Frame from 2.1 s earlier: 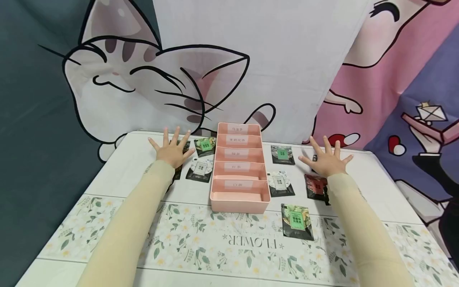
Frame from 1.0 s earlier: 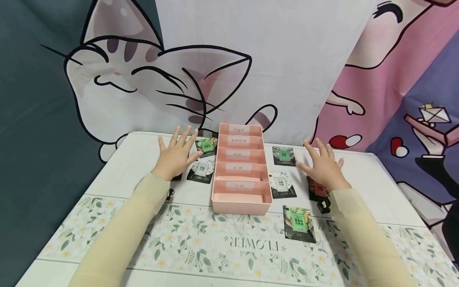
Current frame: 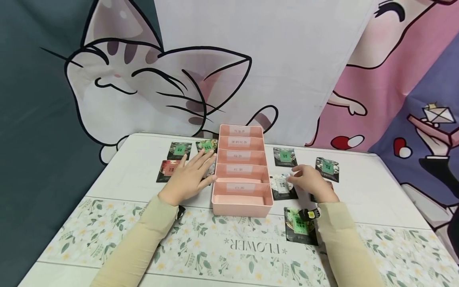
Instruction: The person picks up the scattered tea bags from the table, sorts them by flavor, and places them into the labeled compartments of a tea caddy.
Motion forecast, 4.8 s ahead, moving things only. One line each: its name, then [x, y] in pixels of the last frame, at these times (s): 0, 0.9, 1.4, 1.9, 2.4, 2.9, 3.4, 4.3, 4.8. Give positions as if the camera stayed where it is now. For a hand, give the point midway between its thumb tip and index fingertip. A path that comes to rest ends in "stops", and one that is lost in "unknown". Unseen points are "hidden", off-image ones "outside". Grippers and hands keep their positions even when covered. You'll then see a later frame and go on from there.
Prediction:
white and black tea bag: [283, 187] [282, 185] [282, 181] [282, 170] [287, 157] [280, 156] [261, 166] [242, 185] [240, 191]
right hand: [290, 175] [288, 185] [286, 175] [293, 169] [299, 160] [293, 157] [275, 167] [255, 184] [253, 187]

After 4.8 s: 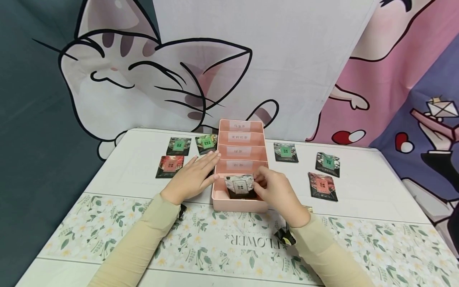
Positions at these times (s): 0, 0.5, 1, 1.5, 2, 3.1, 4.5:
right hand: [254, 184] [255, 180] [263, 174] [277, 164] [286, 161] [295, 148] [293, 150]

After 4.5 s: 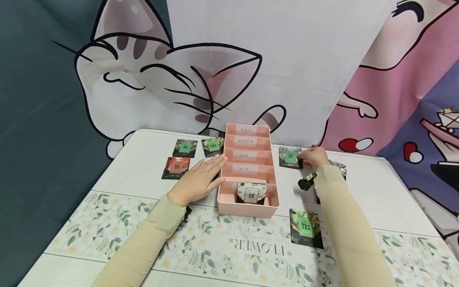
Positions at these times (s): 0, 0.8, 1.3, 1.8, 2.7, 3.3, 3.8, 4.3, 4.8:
green and black tea bag: [290, 157] [291, 153] [293, 146] [293, 137] [270, 137] [253, 145] [249, 152] [249, 154] [249, 156]
right hand: [299, 156] [302, 151] [305, 147] [306, 139] [284, 135] [267, 141] [262, 147] stops

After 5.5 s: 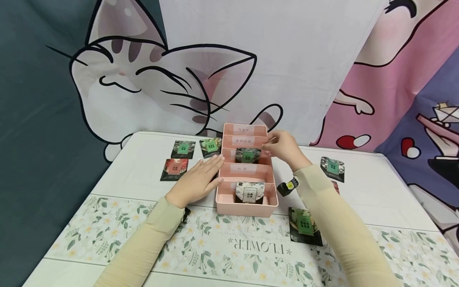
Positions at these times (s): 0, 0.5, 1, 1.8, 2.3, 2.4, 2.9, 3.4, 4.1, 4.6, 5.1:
right hand: [263, 145] [276, 145] [302, 145] [328, 153] [338, 156] [340, 158] [340, 168] [341, 168] [340, 169] [341, 164] [338, 160]

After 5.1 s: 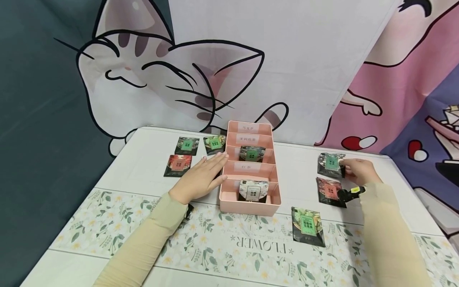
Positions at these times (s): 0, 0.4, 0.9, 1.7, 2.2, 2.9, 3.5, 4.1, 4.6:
green tea bag with white flower print: [331, 165] [325, 158] [319, 150] [303, 135] [286, 129] [267, 123] [259, 129] [252, 136] [252, 140]
right hand: [343, 161] [336, 157] [330, 150] [316, 138] [300, 129] [280, 123] [271, 126] [262, 134] [267, 129]

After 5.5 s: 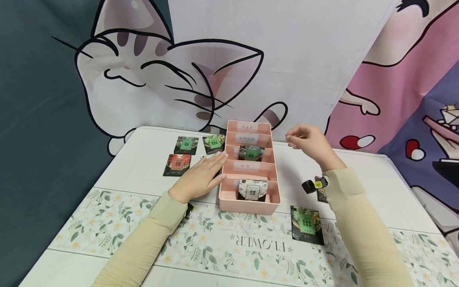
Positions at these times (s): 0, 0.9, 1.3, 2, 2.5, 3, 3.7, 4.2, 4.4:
red and black tea bag: [322, 194] [322, 194] [322, 194] [331, 190] [331, 190] [330, 189] [328, 183] [323, 176] [321, 172]
right hand: [287, 137] [325, 163] [334, 173] [336, 191] [338, 190] [334, 189] [337, 176] [333, 170] [331, 168]

